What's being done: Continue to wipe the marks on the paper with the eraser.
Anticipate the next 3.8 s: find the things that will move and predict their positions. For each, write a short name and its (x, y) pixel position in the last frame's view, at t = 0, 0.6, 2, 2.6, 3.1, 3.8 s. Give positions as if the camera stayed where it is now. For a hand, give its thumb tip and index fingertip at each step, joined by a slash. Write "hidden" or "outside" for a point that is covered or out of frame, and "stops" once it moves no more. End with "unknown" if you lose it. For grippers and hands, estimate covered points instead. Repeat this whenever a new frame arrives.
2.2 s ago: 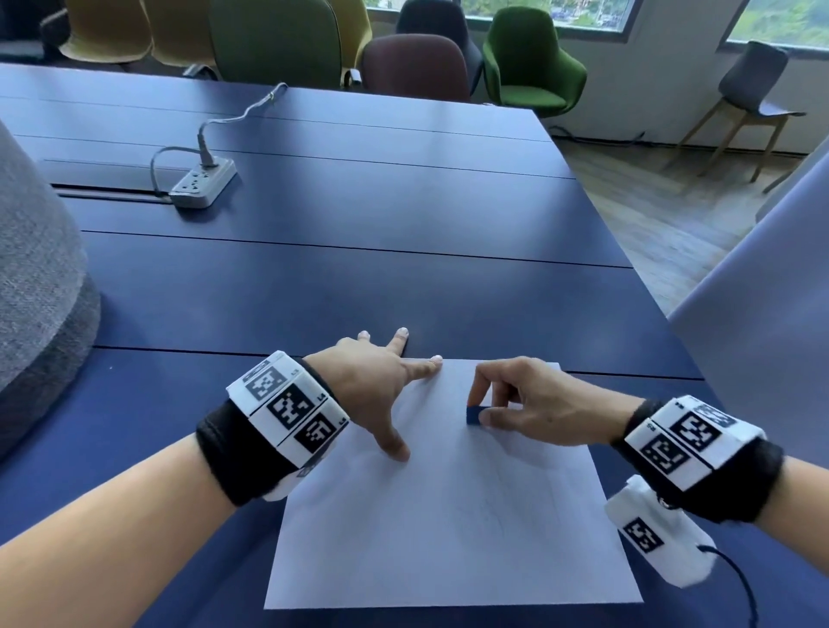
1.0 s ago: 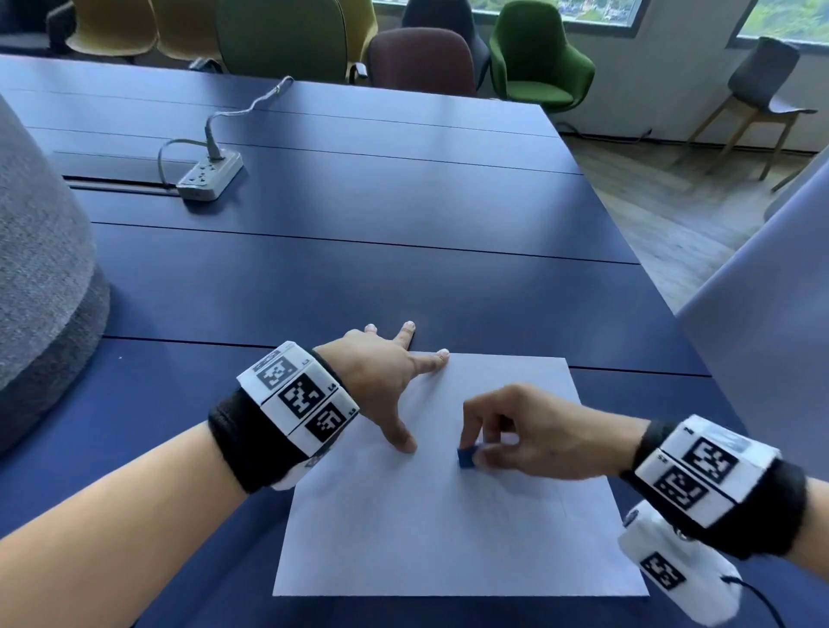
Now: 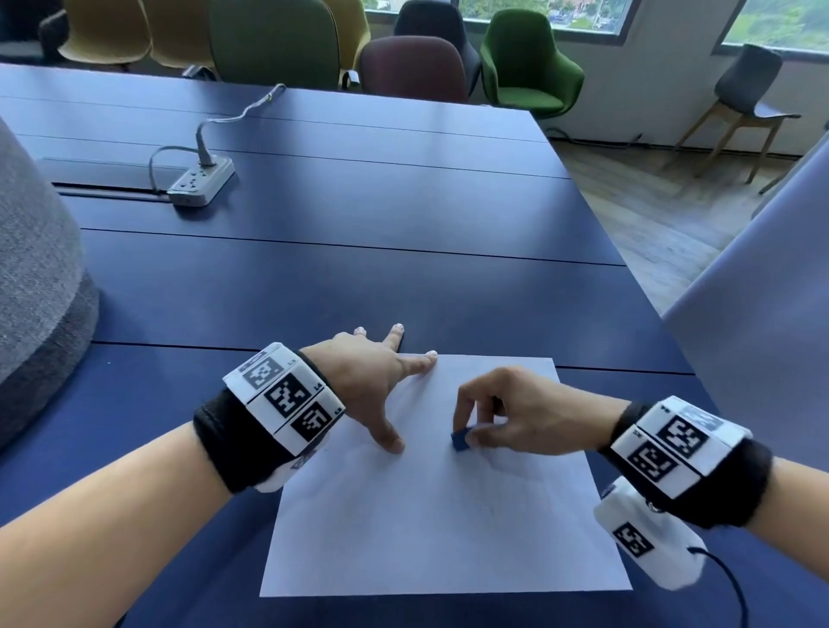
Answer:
small blue eraser: (460, 440) (468, 442) (472, 412) (457, 430) (448, 471) (451, 497)
white sheet of paper: (439, 467) (439, 467) (432, 458) (428, 442) stops
left hand: (401, 455)/(437, 352) (401, 455)/(437, 353) (396, 440)/(450, 349) (401, 507)/(445, 375) stops
right hand: (464, 437)/(459, 435) (470, 438)/(469, 435) (479, 410)/(471, 403) (463, 428)/(455, 421) (456, 469)/(445, 467) (456, 490)/(440, 496)

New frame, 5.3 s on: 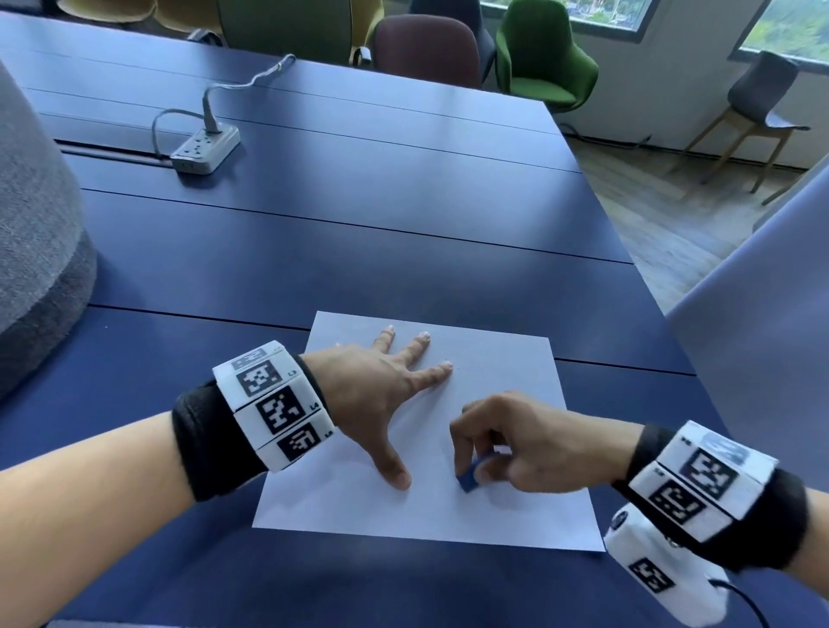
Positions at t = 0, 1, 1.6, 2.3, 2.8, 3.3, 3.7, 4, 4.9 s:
small blue eraser: (469, 478) (473, 459) (479, 472) (467, 389) (467, 387) (474, 378) (478, 391) (474, 394) (468, 397)
left hand: (402, 489)/(451, 362) (399, 489)/(451, 362) (401, 488)/(451, 361) (401, 487)/(438, 352) (400, 486)/(437, 351) (401, 486)/(446, 355) stops
right hand: (484, 470)/(461, 478) (481, 450)/(466, 452) (484, 469)/(469, 469) (473, 395)/(464, 392) (470, 386)/(462, 384) (478, 377)/(470, 374) (481, 396)/(473, 394) (479, 397)/(473, 395) (473, 396)/(464, 392)

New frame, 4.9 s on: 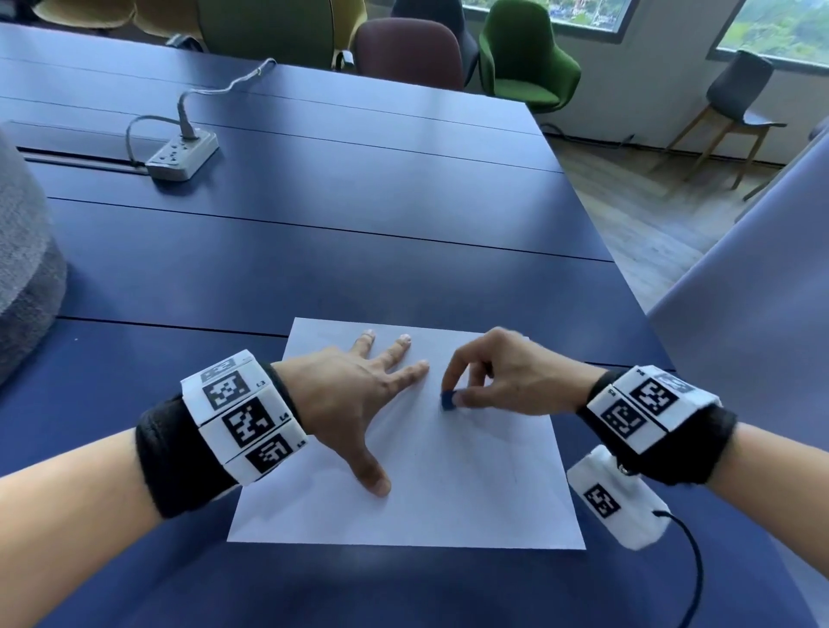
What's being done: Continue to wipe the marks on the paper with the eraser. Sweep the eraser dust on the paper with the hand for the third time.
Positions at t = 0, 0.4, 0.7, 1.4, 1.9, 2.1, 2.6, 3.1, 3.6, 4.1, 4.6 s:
small blue eraser: (448, 400) (458, 403) (461, 411) (468, 452) (462, 429) (469, 438) (469, 468) (515, 521) (533, 556) (532, 570) (543, 587)
white sheet of paper: (409, 431) (409, 431) (409, 431) (409, 431) (409, 431) (409, 431) (409, 431) (409, 431) (406, 442) (420, 439) (429, 465)
left hand: (382, 493)/(429, 358) (383, 496)/(436, 364) (383, 495)/(437, 364) (382, 494)/(436, 363) (382, 494)/(435, 363) (382, 495)/(435, 363) (381, 494)/(436, 362) (381, 499)/(432, 364) (397, 487)/(421, 358) (417, 540)/(409, 421) (425, 557)/(370, 430)
right hand: (453, 399)/(444, 396) (463, 403)/(456, 399) (463, 410)/(459, 406) (473, 452)/(468, 450) (466, 425)/(459, 421) (472, 441)/(468, 438) (475, 460)/(466, 460) (514, 526)/(514, 525) (540, 562)/(531, 551) (540, 568)/(543, 576) (562, 570)/(548, 587)

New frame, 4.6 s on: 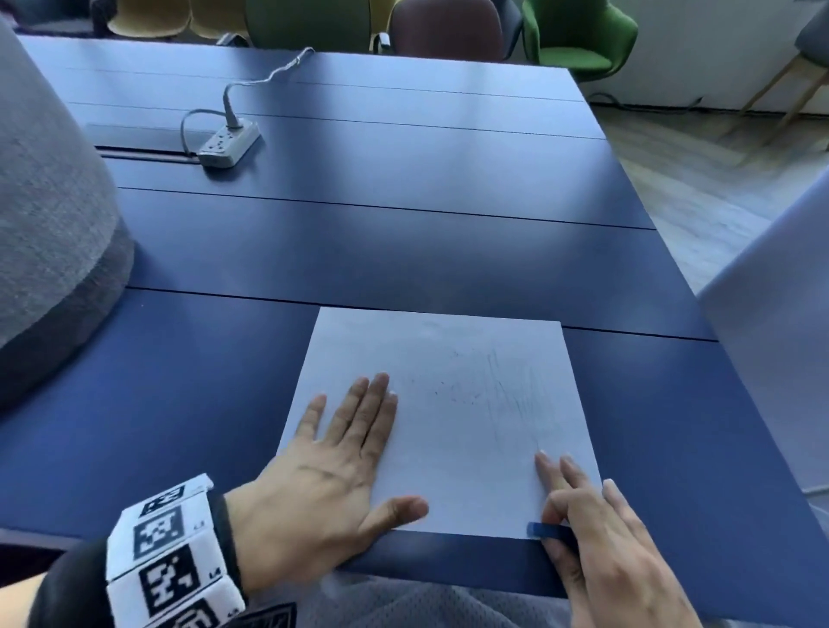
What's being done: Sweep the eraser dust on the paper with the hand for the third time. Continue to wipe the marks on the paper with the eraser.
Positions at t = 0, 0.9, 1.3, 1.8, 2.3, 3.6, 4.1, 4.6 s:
small blue eraser: (545, 532) (545, 536) (546, 539) (545, 537) (544, 538) (577, 481) (527, 336) (497, 333)
left hand: (432, 496)/(390, 388) (418, 498)/(367, 446) (461, 414)/(411, 316) (463, 417)/(423, 347) (472, 462)/(442, 380) (445, 403)/(432, 339) (440, 409)/(471, 318) (438, 410)/(471, 317)
right hand: (564, 515)/(552, 534) (559, 535)/(551, 548) (561, 520)/(550, 540) (565, 528)/(552, 547) (559, 530)/(550, 545) (563, 508)/(574, 504) (528, 354)/(520, 331) (499, 344)/(489, 335)

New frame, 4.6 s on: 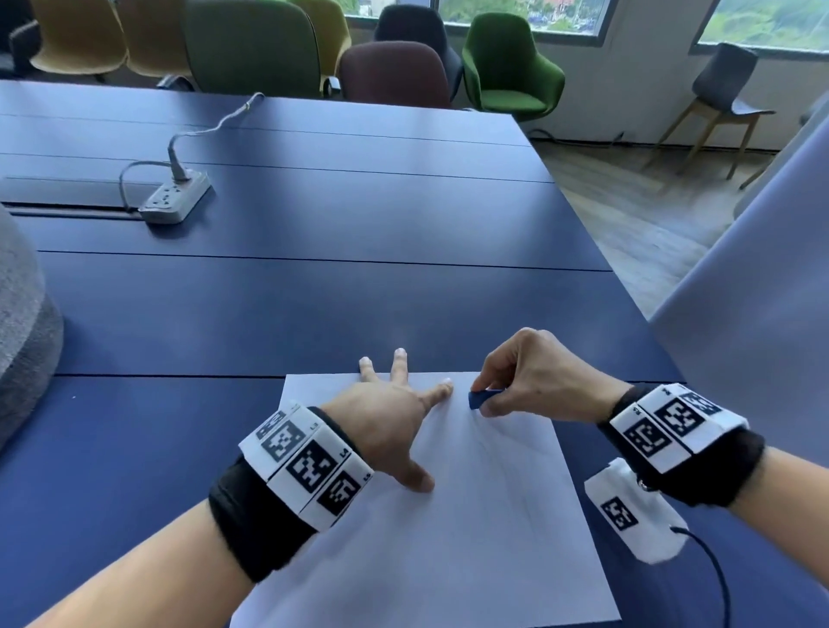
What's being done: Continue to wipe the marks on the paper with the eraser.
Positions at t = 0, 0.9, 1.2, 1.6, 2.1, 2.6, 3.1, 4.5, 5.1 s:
small blue eraser: (482, 399) (464, 425) (465, 419) (474, 421) (480, 426) (486, 394) (479, 447) (485, 459) (491, 493)
right hand: (485, 411)/(474, 402) (464, 435)/(459, 424) (463, 427)/(463, 419) (471, 427)/(469, 420) (480, 432)/(477, 423) (479, 404)/(480, 396) (479, 458)/(473, 447) (480, 471)/(475, 458) (489, 498)/(478, 487)

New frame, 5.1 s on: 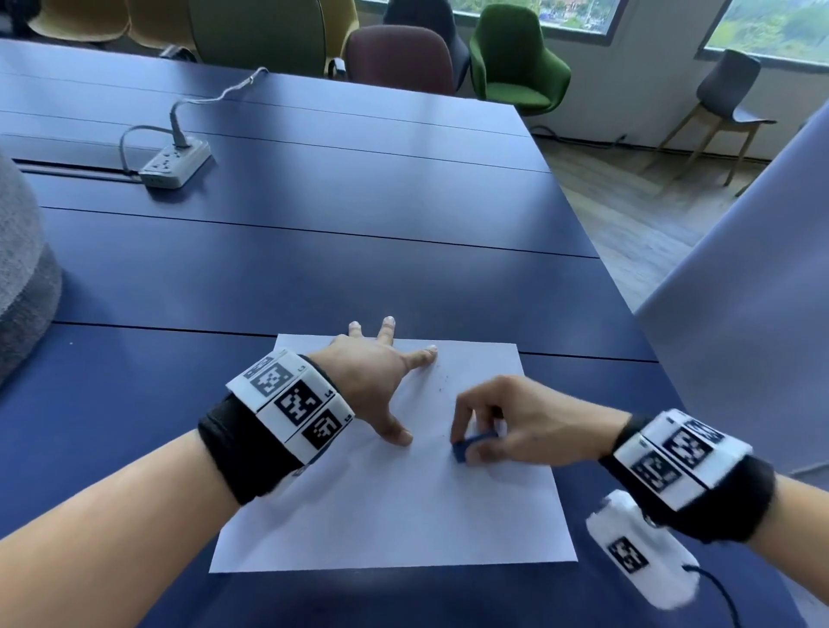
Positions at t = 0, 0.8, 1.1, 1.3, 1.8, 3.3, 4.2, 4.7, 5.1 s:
small blue eraser: (466, 447) (471, 386) (470, 387) (478, 421) (475, 388) (458, 439) (483, 462) (472, 440) (490, 431)
left hand: (406, 443)/(434, 343) (408, 443)/(436, 343) (410, 441)/(437, 343) (409, 443)/(437, 342) (408, 444)/(436, 342) (408, 442)/(436, 344) (407, 441)/(456, 363) (408, 502)/(457, 366) (408, 505)/(465, 373)
right hand: (464, 451)/(455, 441) (465, 393)/(462, 386) (464, 394)/(462, 387) (476, 429)/(470, 423) (471, 398)/(469, 390) (457, 447)/(450, 440) (479, 469)/(472, 461) (467, 448)/(467, 438) (484, 439)/(484, 433)

